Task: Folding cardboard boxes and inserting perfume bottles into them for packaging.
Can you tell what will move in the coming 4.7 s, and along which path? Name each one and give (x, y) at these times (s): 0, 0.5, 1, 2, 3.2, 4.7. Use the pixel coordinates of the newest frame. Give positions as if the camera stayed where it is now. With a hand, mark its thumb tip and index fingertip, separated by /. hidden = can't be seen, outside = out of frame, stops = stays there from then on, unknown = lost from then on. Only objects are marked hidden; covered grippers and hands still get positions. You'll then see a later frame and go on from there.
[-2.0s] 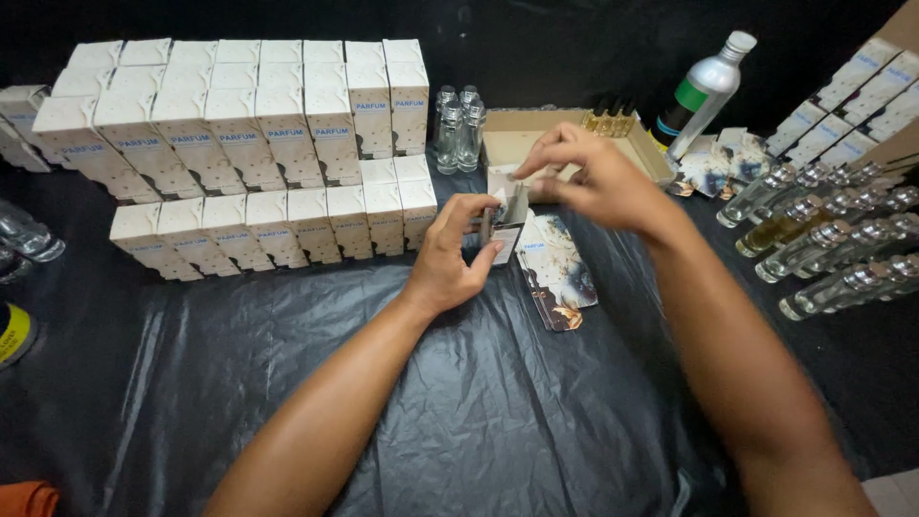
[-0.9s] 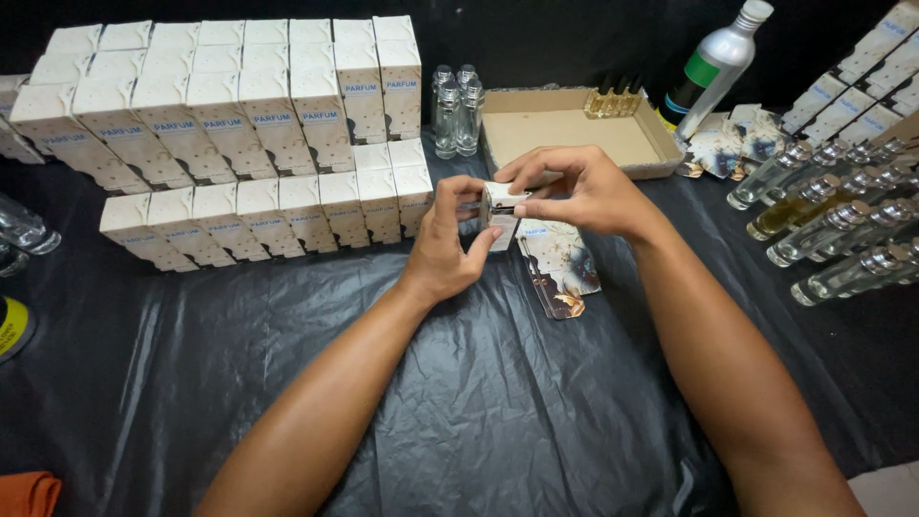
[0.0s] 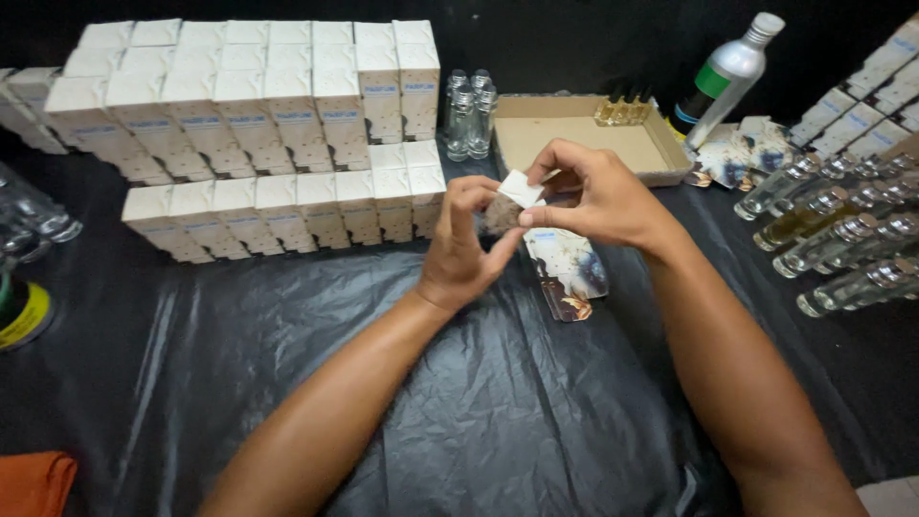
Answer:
printed perfume carton: (510, 204) (498, 147) (417, 111) (392, 109) (387, 118) (387, 118)
printed perfume carton: (567, 267) (567, 267) (567, 267) (567, 267) (567, 255) (520, 196)
left hand: (522, 224)/(494, 199) (510, 177)/(461, 150) (269, 135)/(229, 125) (89, 72)/(57, 71) (537, 206)/(534, 197) (476, 157)/(558, 166)
right hand: (521, 221)/(531, 183) (519, 143)/(516, 105) (407, 117)/(401, 75) (376, 139)/(396, 79) (562, 262)/(585, 234) (535, 191)/(543, 129)

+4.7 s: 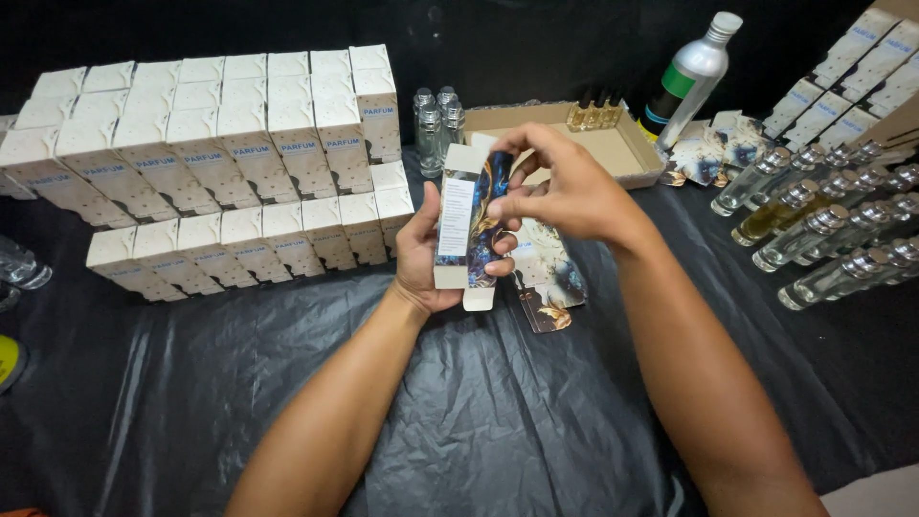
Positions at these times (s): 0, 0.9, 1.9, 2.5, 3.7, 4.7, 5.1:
printed perfume carton: (474, 220) (494, 176) (502, 158) (524, 156) (561, 209) (554, 208) (552, 207)
left hand: (429, 183)/(513, 185) (506, 167)/(500, 164) (531, 177)/(486, 116) (535, 175)/(485, 66) (542, 251)/(531, 141) (535, 244)/(536, 174) (529, 242)/(532, 169)
right hand: (493, 212)/(496, 149) (497, 180)/(511, 157) (526, 196)/(534, 111) (530, 180)/(545, 81) (548, 136)/(571, 123) (570, 144)/(566, 125) (572, 149)/(564, 121)

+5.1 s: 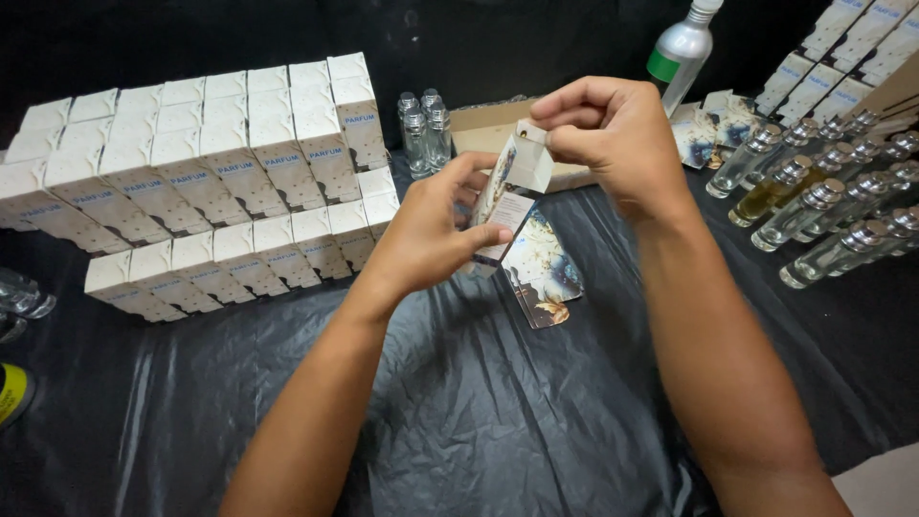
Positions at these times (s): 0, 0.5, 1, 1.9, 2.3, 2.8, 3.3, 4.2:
printed perfume carton: (510, 203) (467, 139) (541, 137) (517, 191) (521, 194) (519, 198) (518, 195) (510, 200)
left hand: (509, 239)/(507, 165) (495, 181)/(442, 121) (458, 137)/(337, 72) (535, 222)/(504, 168) (537, 226)/(507, 173) (534, 234)/(512, 176) (531, 226)/(514, 143) (527, 229)/(507, 148)
right hand: (545, 142)/(534, 115) (540, 121)/(530, 89) (597, 78)/(588, 64) (533, 122)/(528, 108) (530, 126)/(532, 112) (544, 136)/(529, 117) (564, 89)/(546, 83) (524, 159)/(527, 120)

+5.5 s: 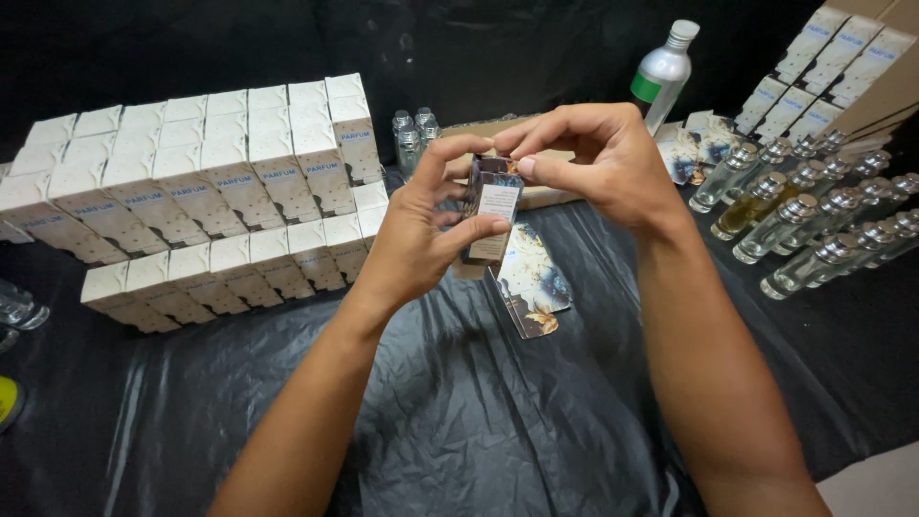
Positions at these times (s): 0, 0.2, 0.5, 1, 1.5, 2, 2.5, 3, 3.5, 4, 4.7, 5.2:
printed perfume carton: (491, 213) (491, 215) (491, 221) (472, 189) (508, 193) (467, 224) (471, 230) (466, 227) (462, 232) stops
bunch of small amber perfume vials: hidden hidden hidden (560, 118) (560, 118) (560, 118) (561, 119) (511, 88) (458, 210) hidden hidden hidden
left hand: (511, 226)/(489, 151) (510, 226)/(494, 156) (510, 228)/(497, 163) (471, 177)/(417, 145) (512, 248)/(487, 173) (485, 256)/(463, 194) (484, 256)/(450, 203) (484, 257)/(446, 201) (482, 256)/(443, 197) (481, 257)/(444, 198) (477, 258)/(443, 204) (471, 242)/(462, 209)
right hand: (519, 167)/(517, 158) (520, 167)/(514, 159) (515, 173)/(512, 161) (529, 246)/(491, 151) (521, 162)/(517, 123) (591, 111)/(572, 92) (563, 117)/(552, 104) (544, 69)/(534, 56) (475, 197)/(463, 189) (469, 222)/(467, 214) (485, 196)/(462, 190) (472, 218)/(467, 158)

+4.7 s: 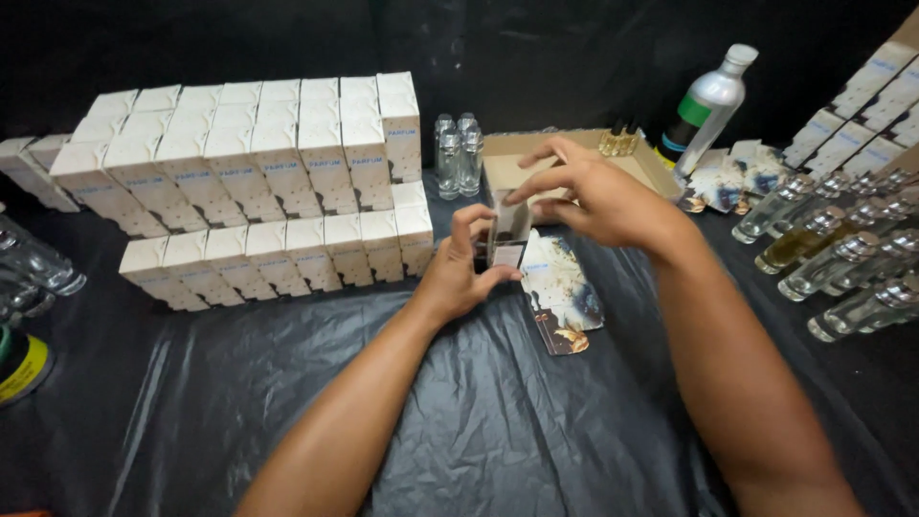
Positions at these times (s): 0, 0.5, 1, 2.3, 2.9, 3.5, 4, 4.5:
printed perfume carton: (505, 244) (509, 249) (507, 248) (493, 179) (422, 147) (405, 155) stops
left hand: (518, 274)/(489, 216) (514, 257)/(510, 222) (513, 257)/(490, 217) (497, 230)/(454, 187) (360, 227)/(366, 225) outside outside/(82, 164) outside/(63, 125)
right hand: (537, 211)/(514, 202) (519, 232)/(520, 170) (517, 240)/(516, 225) (526, 162)/(514, 139) (428, 163)/(417, 92) (418, 175)/(400, 114) (420, 181)/(407, 110) (427, 192)/(431, 94)

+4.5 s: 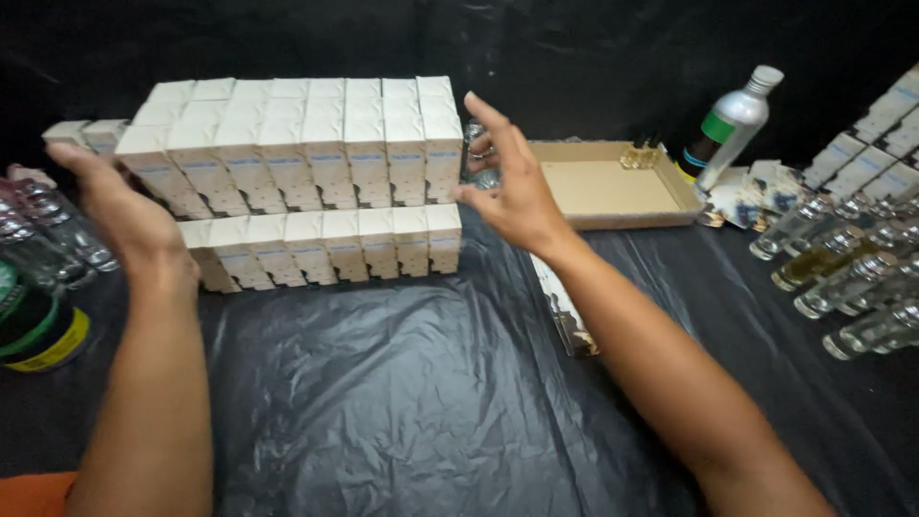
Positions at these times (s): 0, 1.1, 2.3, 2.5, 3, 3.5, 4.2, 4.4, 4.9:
printed perfume carton: (561, 307) (586, 263) (558, 242) (560, 244) (548, 227) (544, 213) (568, 209) (572, 200) (585, 224)
left hand: (56, 149)/(132, 113) (552, 275)/(540, 249) (555, 284)/(565, 240) (557, 260)/(566, 236) (537, 229)/(535, 242) (540, 211)/(524, 194) (565, 238)/(541, 162) (563, 236)/(533, 142) (570, 259)/(563, 161)
right hand: (458, 192)/(470, 100) (600, 268)/(610, 260) (570, 225)/(572, 193) (574, 235)/(569, 206) (550, 217)/(577, 205) (572, 210)/(577, 143) (577, 219)/(588, 136) (580, 214)/(593, 134) (623, 138)/(610, 145)

